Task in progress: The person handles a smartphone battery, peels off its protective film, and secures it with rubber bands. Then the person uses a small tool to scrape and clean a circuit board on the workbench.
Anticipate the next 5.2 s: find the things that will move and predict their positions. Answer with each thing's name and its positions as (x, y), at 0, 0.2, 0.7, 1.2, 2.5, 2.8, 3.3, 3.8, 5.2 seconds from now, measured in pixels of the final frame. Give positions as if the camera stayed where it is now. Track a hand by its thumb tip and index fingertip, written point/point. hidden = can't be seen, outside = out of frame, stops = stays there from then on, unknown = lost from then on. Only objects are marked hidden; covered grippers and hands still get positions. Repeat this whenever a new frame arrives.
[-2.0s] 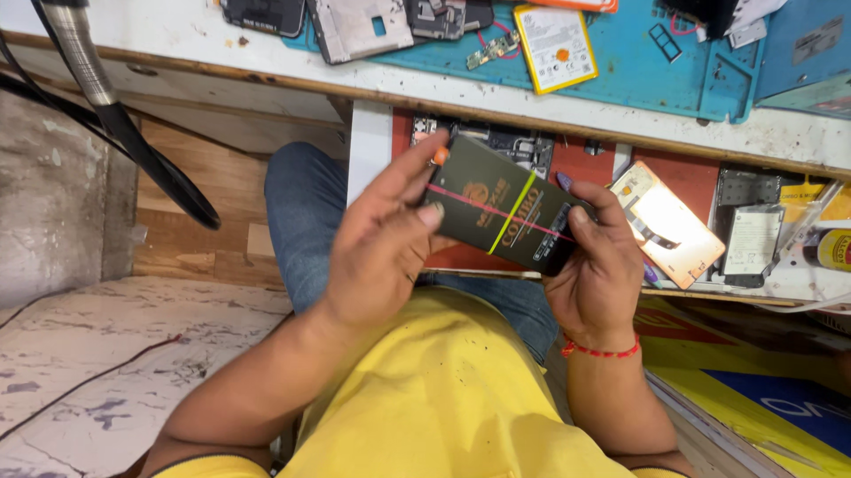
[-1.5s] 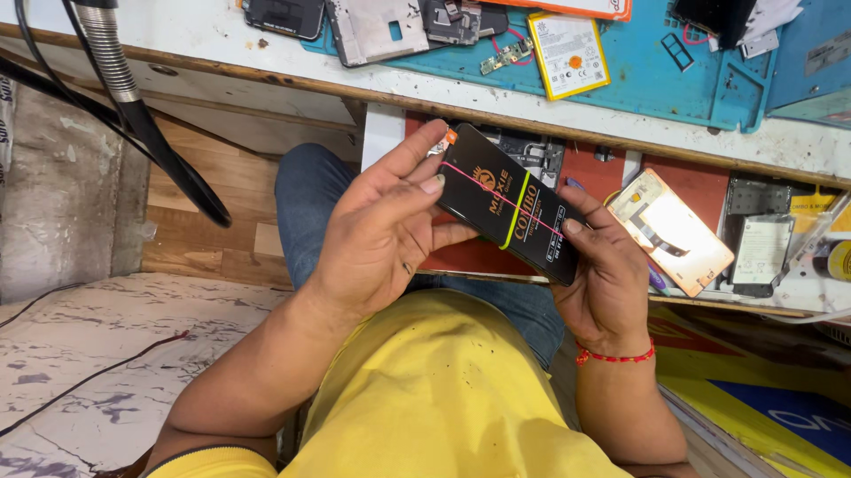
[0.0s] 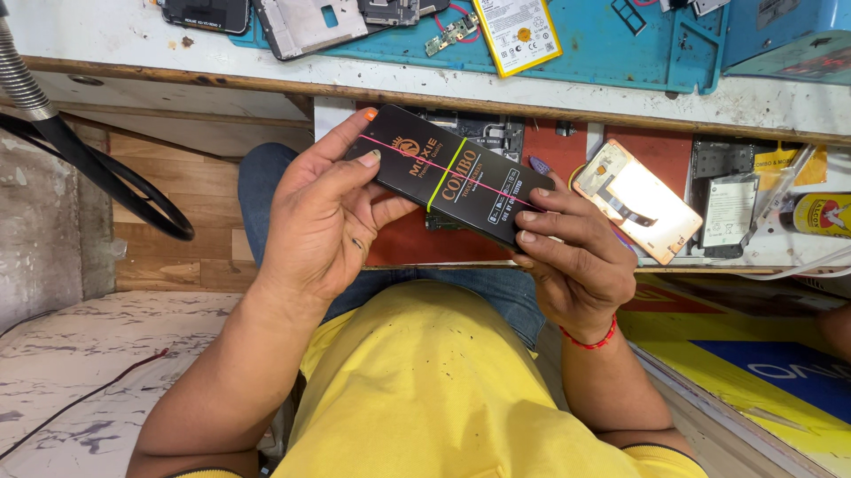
black phone wrapped with rubber bands: (449, 175) (448, 176) (453, 176) (455, 170) (469, 188) (471, 195) (476, 195) (470, 192) hidden
left hand: (367, 158)/(381, 110) (366, 158)/(379, 109) (367, 158)/(383, 109) (362, 161)/(374, 101) (443, 197)/(435, 163) (443, 197)/(434, 168) (441, 205)/(434, 172) (434, 196)/(427, 163) (362, 178)/(362, 161)
right hand: (509, 254)/(522, 237) (507, 255)/(522, 236) (503, 267)/(534, 230) (518, 251)/(554, 206) (491, 216)/(480, 190) (493, 220)/(487, 187) (508, 219)/(513, 191) (499, 220)/(500, 201) unknown

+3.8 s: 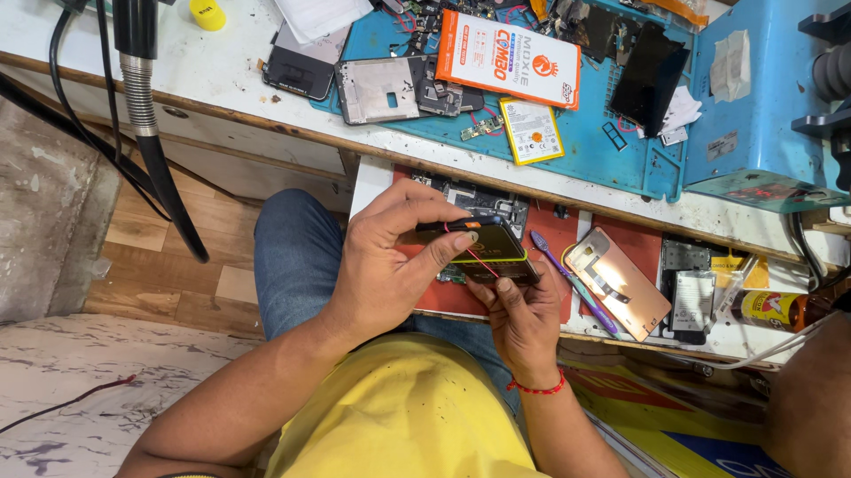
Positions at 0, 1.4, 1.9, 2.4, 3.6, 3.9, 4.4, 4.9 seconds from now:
purple toothbrush: (574, 283) (574, 283) (574, 283) (574, 283) (496, 292) (480, 294) (457, 278) (448, 285)
green phone circuit board: (452, 274) (452, 274) (452, 274) (452, 274) (451, 257) (441, 261) stops
left hand: (467, 242)/(465, 214) (395, 225)/(395, 212) (392, 232)/(391, 218) (382, 234)/(382, 220) (448, 281)/(438, 237) (435, 288)/(434, 238) (418, 296)/(422, 246) (423, 298)/(426, 250)
right hand: (505, 279)/(508, 263) outside unknown

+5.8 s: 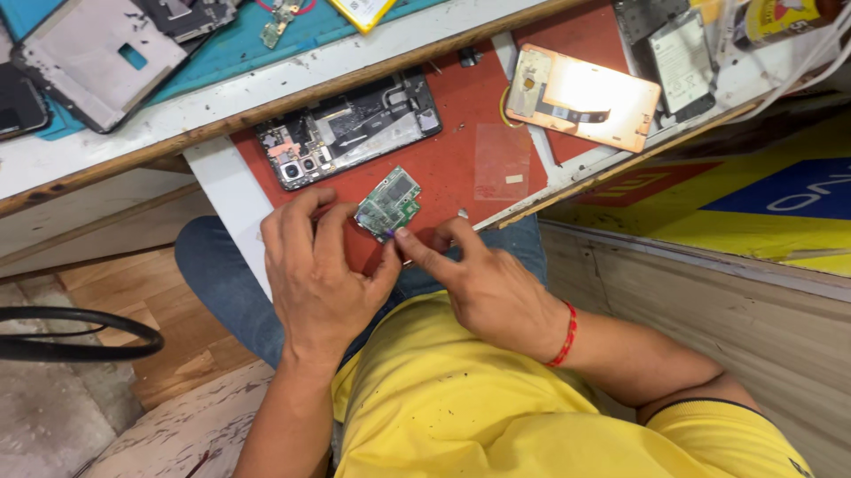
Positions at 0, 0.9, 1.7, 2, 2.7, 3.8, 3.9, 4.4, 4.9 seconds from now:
purple toothbrush: (388, 232) (388, 238) (401, 225) (400, 234) (392, 232) (394, 219) (406, 196) (391, 225) (395, 224)
right hand: (466, 268)/(406, 217) (459, 263)/(406, 223) (464, 263)/(414, 224) (463, 265)/(412, 227) (456, 264)/(412, 225) (454, 251)/(408, 213) (455, 251)/(410, 212) (453, 253)/(406, 218) (446, 260)/(398, 223)

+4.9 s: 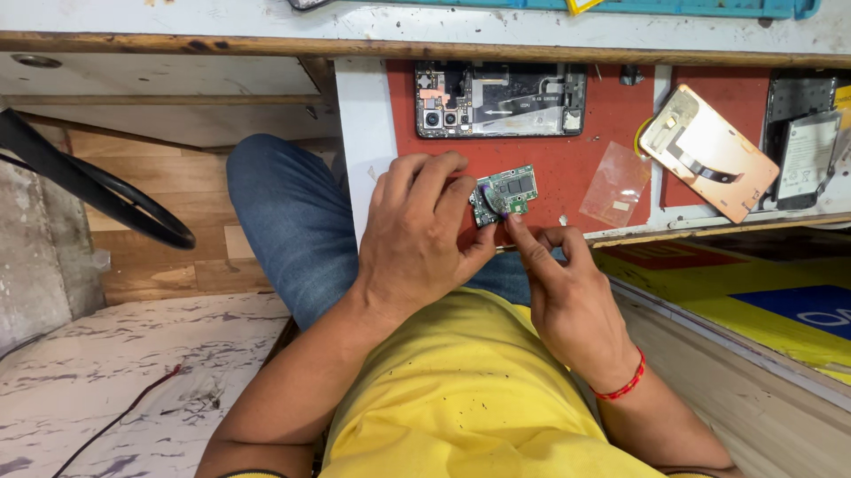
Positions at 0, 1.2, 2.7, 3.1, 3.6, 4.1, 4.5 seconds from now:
purple toothbrush: (503, 211) (495, 212) (501, 209) (520, 192) (521, 191) (531, 183) (491, 213)
right hand: (532, 262)/(506, 211) (541, 260)/(517, 210) (542, 262)/(516, 209) (540, 259)/(518, 207) (541, 262)/(521, 206) (544, 255)/(526, 200) (532, 272)/(509, 215)

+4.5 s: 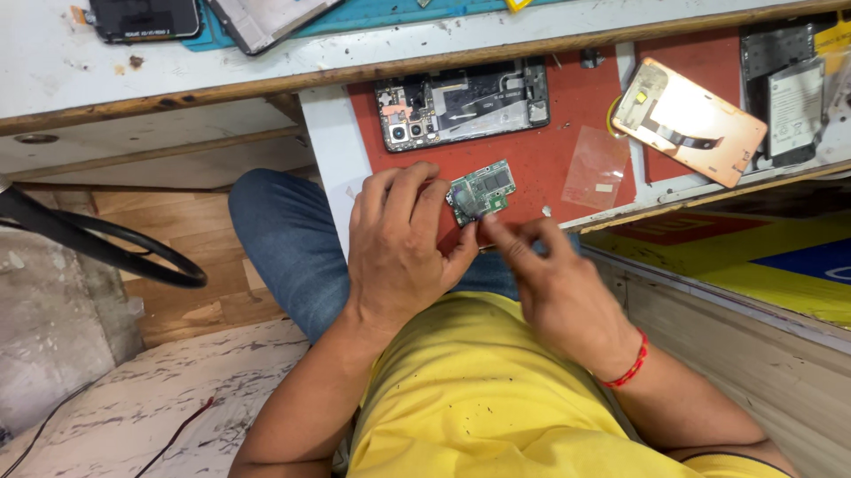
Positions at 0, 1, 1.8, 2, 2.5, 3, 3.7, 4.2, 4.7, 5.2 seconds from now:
purple toothbrush: (476, 211) (508, 196) (501, 183) (492, 220) (508, 187) (490, 193) (500, 200) (493, 206) (513, 196) (484, 213)
right hand: (526, 263)/(492, 211) (540, 252)/(518, 201) (533, 251)/(497, 200) (540, 275)/(502, 224) (537, 253)/(504, 202) (536, 247)/(507, 195) (536, 264)/(510, 208) (538, 262)/(510, 206) (544, 250)/(520, 195) (531, 261)/(500, 216)

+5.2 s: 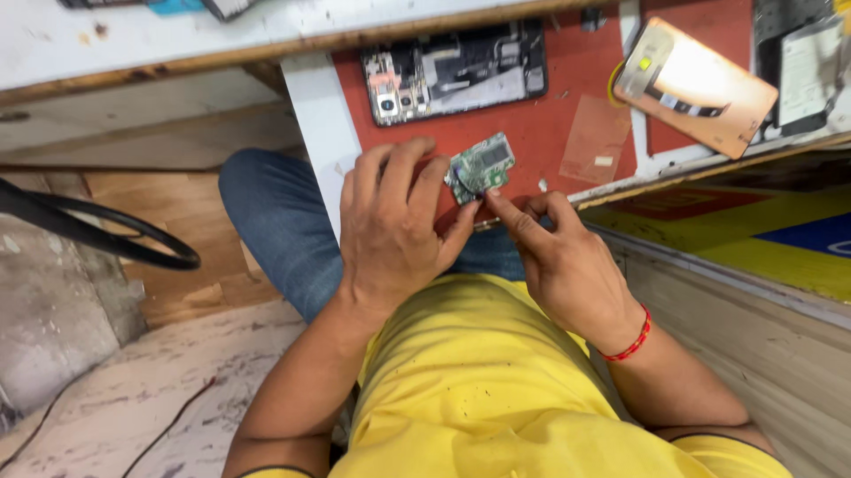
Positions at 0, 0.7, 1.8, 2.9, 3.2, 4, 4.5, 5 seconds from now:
purple toothbrush: (477, 189) (492, 178) (504, 185) (501, 153) (491, 157) (479, 174) (480, 167) (484, 161)
left hand: (471, 206)/(444, 159) (468, 205)/(440, 159) (473, 212)/(443, 169) (466, 205)/(444, 169) (467, 203)/(445, 168) (466, 202)/(446, 169) (467, 201)/(445, 168) (463, 204)/(444, 177)
right hand: (526, 237)/(494, 191) (533, 230)/(502, 180) (546, 240)/(515, 187) (524, 220)/(498, 167) (524, 219)/(500, 165) (527, 230)/(496, 173) stops

